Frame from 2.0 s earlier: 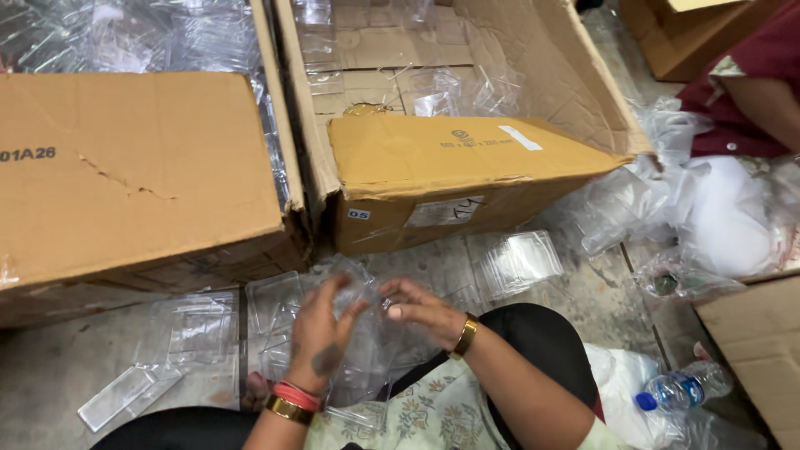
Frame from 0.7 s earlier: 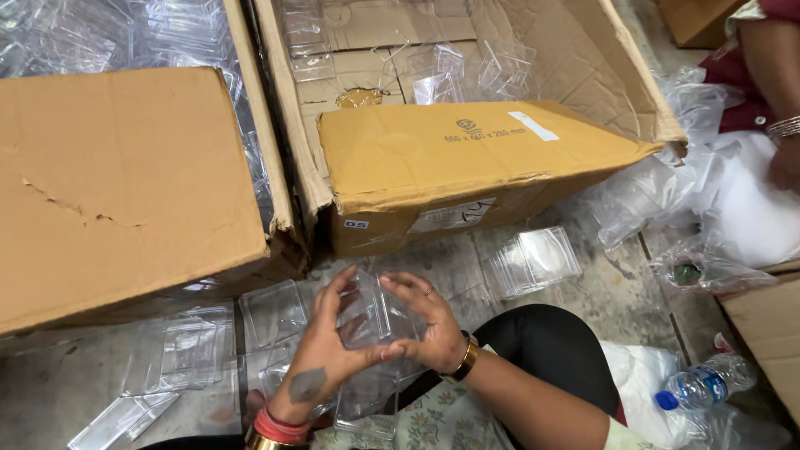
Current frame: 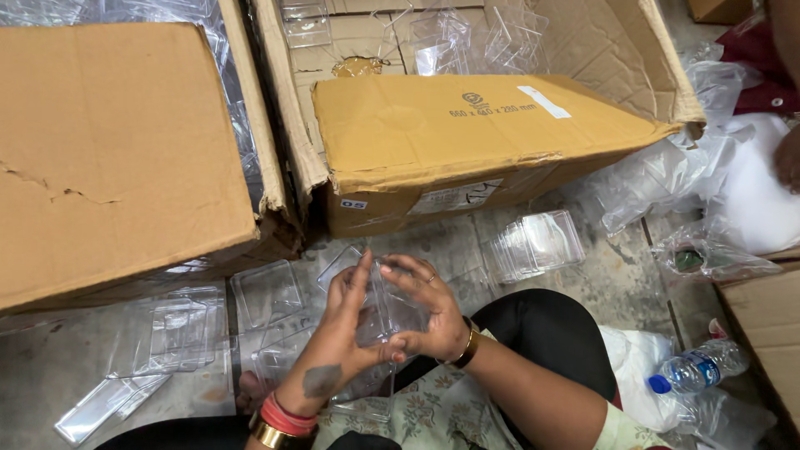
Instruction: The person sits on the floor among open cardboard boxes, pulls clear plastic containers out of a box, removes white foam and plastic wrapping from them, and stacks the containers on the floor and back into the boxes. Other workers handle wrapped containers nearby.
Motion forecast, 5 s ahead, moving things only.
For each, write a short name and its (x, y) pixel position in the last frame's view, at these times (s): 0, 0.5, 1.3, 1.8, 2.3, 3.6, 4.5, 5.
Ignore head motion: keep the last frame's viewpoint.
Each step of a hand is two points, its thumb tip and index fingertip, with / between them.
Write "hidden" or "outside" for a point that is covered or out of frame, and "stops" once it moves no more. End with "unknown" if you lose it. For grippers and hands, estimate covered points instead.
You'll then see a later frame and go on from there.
clear plastic container: (379, 306) (385, 295) (571, 220) (582, 230) stops
clear plastic container: hidden hidden (269, 282) (288, 307) (382, 301) (364, 306) (374, 305) (377, 309)
left hand: (408, 360)/(367, 250) (403, 337)/(367, 270) (291, 318)/(289, 297) (268, 315)/(266, 259) (366, 333)/(347, 262) (373, 338)/(355, 262) (382, 349)/(364, 261) (395, 367)/(373, 265)
right hand: (394, 348)/(385, 271) (410, 257)/(380, 264) (593, 213)/(598, 210) (371, 313)/(375, 289) (420, 266)/(401, 248) (388, 339)/(372, 279) (394, 345)/(373, 286) (395, 355)/(383, 274)

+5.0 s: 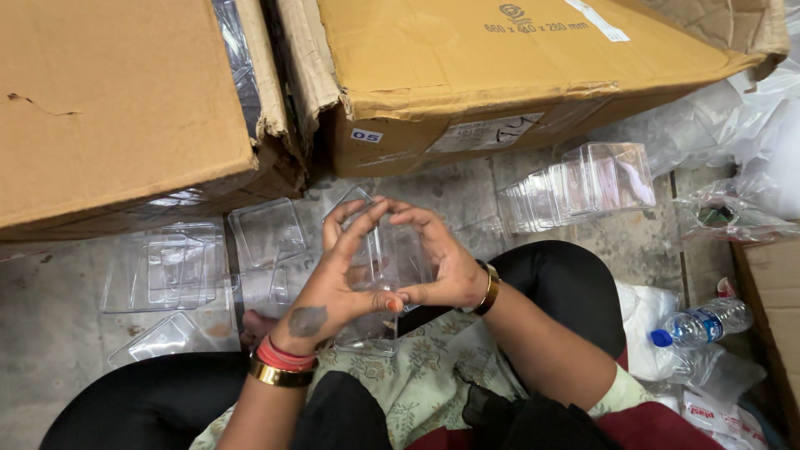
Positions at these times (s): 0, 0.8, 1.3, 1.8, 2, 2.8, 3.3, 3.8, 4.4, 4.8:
clear plastic container: (385, 254) (387, 248) (392, 256) (394, 258) (395, 259) (591, 149) (657, 173) stops
clear plastic container: hidden hidden hidden hidden hidden hidden (268, 214) (393, 244) (409, 224) (400, 232)
left hand: (401, 313)/(381, 206) (395, 312)/(368, 193) (406, 323)/(367, 193) (410, 333)/(363, 192) (407, 325)/(379, 208) (347, 243)/(321, 179) (286, 227)/(283, 219) (367, 224)/(355, 195) (363, 245)/(336, 185) (388, 247)/(384, 210)
right hand: (401, 301)/(391, 217) (400, 302)/(388, 235) (402, 310)/(387, 249) (409, 310)/(389, 256) (400, 308)/(383, 251) (605, 177)/(617, 144) (671, 153)/(683, 140) (426, 237)/(393, 221) (453, 214)/(414, 179) (410, 242)/(424, 190)

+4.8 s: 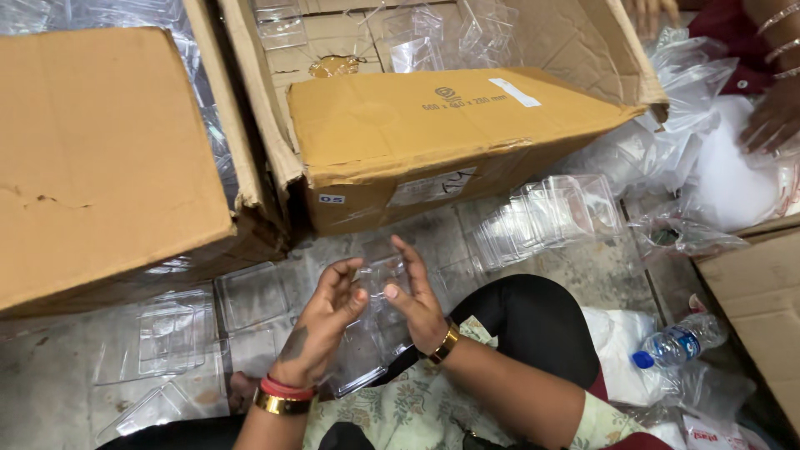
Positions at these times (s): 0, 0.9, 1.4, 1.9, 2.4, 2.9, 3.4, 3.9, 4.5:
clear plastic container: (379, 283) (383, 271) (382, 277) (372, 276) (362, 277) (367, 265) (376, 287) (384, 292) (386, 294)
left hand: (368, 297)/(363, 263) (376, 302)/(351, 245) (381, 305)/(351, 242) (372, 301)/(347, 244) (344, 261)/(340, 240) (344, 271)/(324, 226) (376, 314)/(356, 243) (374, 316)/(369, 264) (374, 311)/(366, 262)
right hand: (389, 290)/(398, 242) (413, 275)/(414, 232) (407, 286)/(406, 242) (383, 300)/(389, 245) (362, 306)/(373, 253) (368, 296)/(381, 250) (401, 299)/(390, 238) (406, 300)/(383, 257) (402, 293)/(381, 252)

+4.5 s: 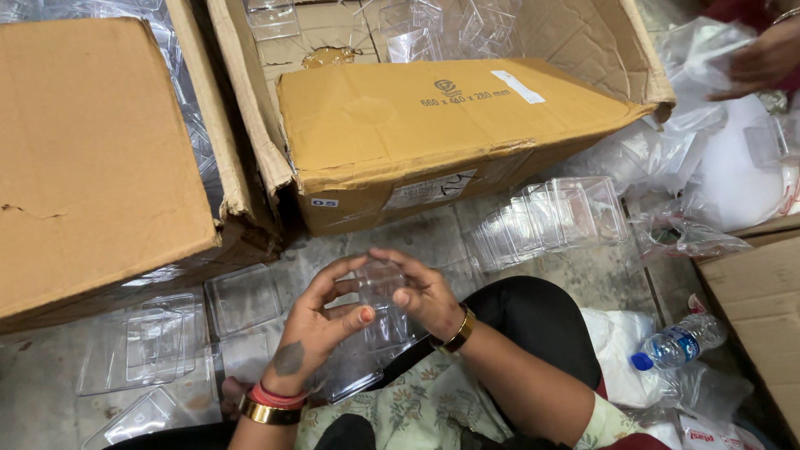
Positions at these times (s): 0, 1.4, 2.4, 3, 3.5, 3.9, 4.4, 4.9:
clear plastic container: (381, 297) (604, 189) (626, 203) stops
clear plastic container: hidden hidden (367, 273) (398, 248) (389, 252) (374, 292) stops
left hand: (369, 314)/(361, 263) (362, 347)/(351, 284) (363, 285)/(341, 243) (328, 296)/(318, 273) (368, 336)/(351, 280) (371, 330)/(350, 253) (378, 336)/(353, 254) (374, 336)/(358, 258)
right hand: (398, 295)/(377, 252) (558, 195)/(640, 193) (367, 304)/(379, 242) (406, 254)/(410, 218) (404, 262)/(407, 223) (400, 314)/(381, 260) (401, 326)/(381, 269) (400, 321)/(384, 272)

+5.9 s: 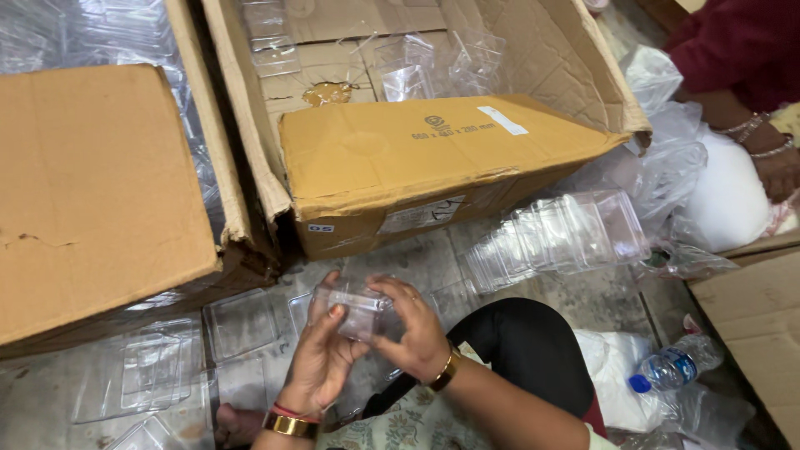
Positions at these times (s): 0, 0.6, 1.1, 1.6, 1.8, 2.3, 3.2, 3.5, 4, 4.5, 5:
clear plastic container: (352, 312) (382, 324) (448, 356) (399, 348) (401, 346) (402, 351) (400, 355) (386, 339) (380, 379) (395, 336) (385, 316)
left hand: (336, 310)/(335, 276) (369, 340)/(334, 287) (413, 381)/(381, 278) (404, 400)/(385, 285) (411, 407)/(390, 288) (413, 414)/(398, 298) (418, 401)/(412, 307) (373, 330)/(378, 297) (377, 362)/(374, 342) (396, 365)/(369, 310) (375, 330)/(354, 283)
right hand: (364, 339)/(372, 284) (418, 339)/(425, 289) (460, 404)/(475, 310) (448, 379)/(436, 312) (434, 394)/(424, 327) (431, 397)/(422, 332) (428, 398)/(416, 333) (405, 387)/(414, 304) (407, 388)/(392, 333) (415, 381)/(416, 286) (409, 331)/(416, 281)

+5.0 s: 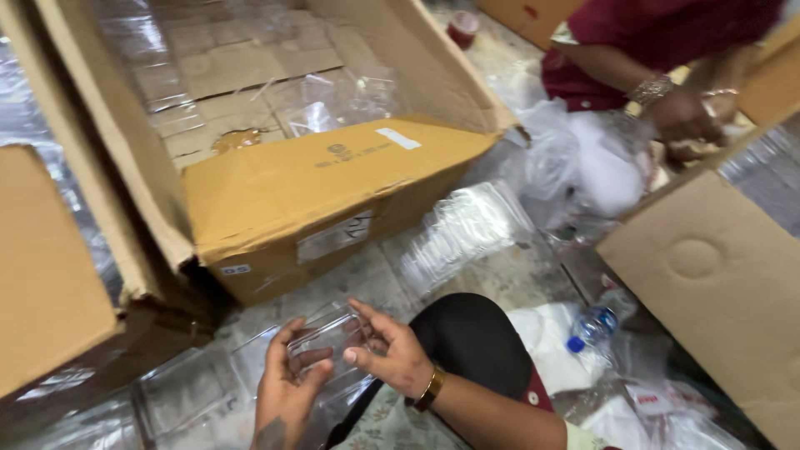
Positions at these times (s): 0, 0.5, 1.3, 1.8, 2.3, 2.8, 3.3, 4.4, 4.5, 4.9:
clear plastic container: (328, 341) (505, 172) (511, 199) stops
clear plastic container: hidden hidden (328, 349) (325, 340) (328, 319) (290, 330) (312, 336) (318, 346) stops
left hand: (325, 359)/(297, 319) (277, 319)/(247, 305) (293, 355)/(292, 341) (270, 339)/(266, 329) (250, 353)/(236, 343) (250, 343)/(253, 328) (315, 345)/(275, 305) (330, 376)/(307, 307) (335, 377)/(311, 306) (337, 376)/(307, 306)
right hand: (358, 351)/(357, 302) (530, 167)/(518, 171) (330, 330)/(322, 307) (334, 366)/(322, 310) (330, 331)/(327, 277) (344, 311)/(313, 293) (338, 337)/(311, 301) (348, 372)/(318, 329) (348, 370)/(319, 327) (344, 371)/(318, 305)

